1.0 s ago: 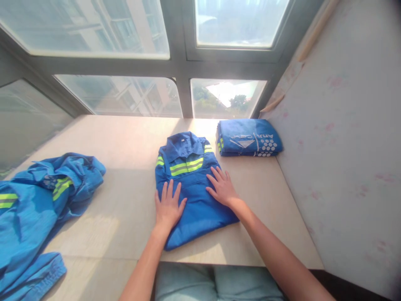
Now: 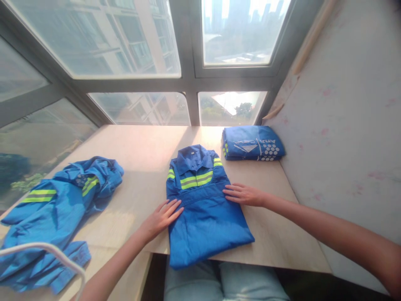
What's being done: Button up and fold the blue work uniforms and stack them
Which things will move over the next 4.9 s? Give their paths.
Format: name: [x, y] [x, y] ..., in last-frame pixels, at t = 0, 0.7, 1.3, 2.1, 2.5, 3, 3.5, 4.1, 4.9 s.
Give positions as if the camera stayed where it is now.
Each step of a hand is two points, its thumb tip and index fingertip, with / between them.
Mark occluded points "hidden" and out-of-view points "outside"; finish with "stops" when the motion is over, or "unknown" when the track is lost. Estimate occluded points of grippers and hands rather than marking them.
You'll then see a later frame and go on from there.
folded blue work jacket with white logo: [204, 207] [199, 191] [199, 177] [203, 188] [213, 185] [251, 139] [256, 142] stops
blue work jacket with reflective stripes: [58, 213] [58, 213] [58, 213] [58, 213] [58, 213] [58, 213] [58, 213] [58, 213] [62, 221]
right hand: [235, 199]/[226, 201] [233, 181]/[227, 183] [228, 176]/[227, 176] [230, 176]/[231, 177] [250, 172]/[247, 168] [276, 143]/[278, 140] [247, 187]/[243, 178] [248, 188]/[245, 181] [248, 188]/[245, 180]

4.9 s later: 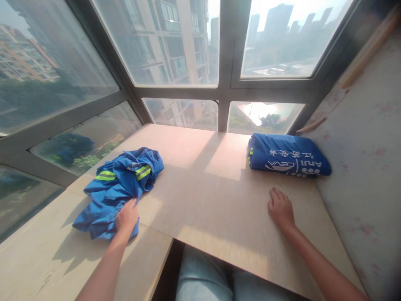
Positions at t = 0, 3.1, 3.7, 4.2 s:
blue work jacket with reflective stripes: [119, 189] [236, 191] [230, 205] [228, 214]
left hand: [134, 207]/[138, 200] [201, 199]/[199, 196] [199, 202]/[198, 197] [190, 206]/[194, 199]
right hand: [272, 200]/[270, 191] [224, 213]/[227, 200] [243, 213]/[239, 205] [240, 214]/[235, 209]

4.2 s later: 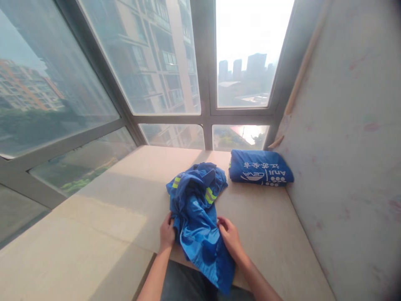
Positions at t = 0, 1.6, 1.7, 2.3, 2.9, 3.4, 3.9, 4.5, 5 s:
blue work jacket with reflective stripes: [198, 213] [169, 224] [168, 224] [167, 227] [170, 204] [165, 141] [183, 186] [186, 192] [187, 193]
left hand: [174, 218]/[179, 212] [113, 213]/[122, 201] [117, 217]/[121, 205] [116, 200]/[122, 197] [115, 149]/[121, 142] outside [166, 130]/[165, 127] [187, 248]/[187, 227] [167, 250]/[170, 231]
right hand: [220, 223]/[216, 219] [178, 200]/[172, 192] [184, 198]/[177, 194] [193, 187]/[195, 186] unknown

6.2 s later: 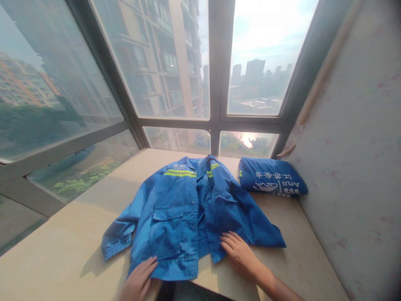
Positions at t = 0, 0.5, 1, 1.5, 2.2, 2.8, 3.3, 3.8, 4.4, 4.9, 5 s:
left hand: [149, 277]/[159, 264] [189, 271]/[197, 261] [202, 250]/[206, 247] [205, 231]/[207, 229] [201, 230]/[204, 232] [206, 229]/[211, 223] [208, 227]/[214, 227] [209, 227]/[210, 225] [209, 229]/[208, 227] [209, 231]/[209, 230] [209, 231]/[210, 230]
right hand: [227, 252]/[218, 246] [218, 257]/[213, 253] [230, 237]/[233, 248] [220, 252]/[222, 256] [214, 230]/[212, 224] [219, 228]/[214, 229] [215, 231]/[217, 231] [216, 230]/[213, 228] [215, 227]/[212, 231] stops

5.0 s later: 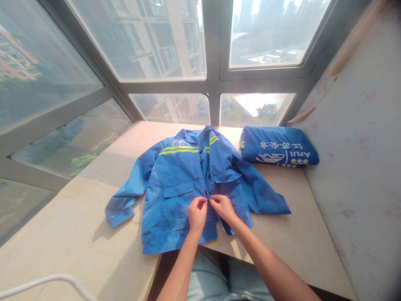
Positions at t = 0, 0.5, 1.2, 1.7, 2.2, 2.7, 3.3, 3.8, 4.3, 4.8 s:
left hand: [206, 202]/[207, 201] [206, 203]/[209, 202] [205, 201]/[204, 200] [206, 203]/[205, 203] [204, 200]/[203, 199] [203, 206]/[205, 203] [205, 207]/[208, 206] [208, 209]/[211, 205] [206, 186]/[208, 181] [204, 187]/[206, 184]
right hand: [211, 200]/[208, 202] [210, 205]/[206, 200] [211, 204]/[206, 200] [207, 201]/[207, 203] [207, 197]/[206, 200] [209, 203]/[208, 206] [204, 191]/[198, 190] [215, 190]/[215, 186] [222, 192]/[216, 182] [216, 191]/[212, 185]

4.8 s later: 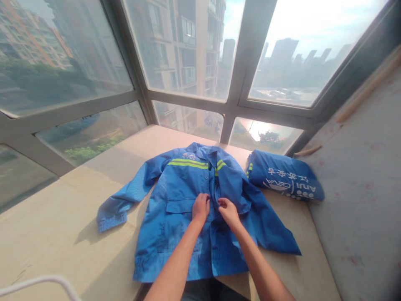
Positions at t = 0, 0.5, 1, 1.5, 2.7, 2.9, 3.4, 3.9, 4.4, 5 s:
left hand: [207, 201]/[210, 198] [206, 199]/[207, 199] [206, 200]/[204, 200] [206, 202]/[206, 201] [205, 205]/[206, 204] stops
right hand: [220, 207]/[216, 200] [217, 199]/[213, 197] [209, 202]/[207, 203] [210, 202]/[207, 203] [210, 202]/[209, 200] [208, 205]/[206, 201] [210, 204]/[208, 200] [208, 205]/[205, 201] [211, 204]/[207, 200] [209, 209]/[204, 201]

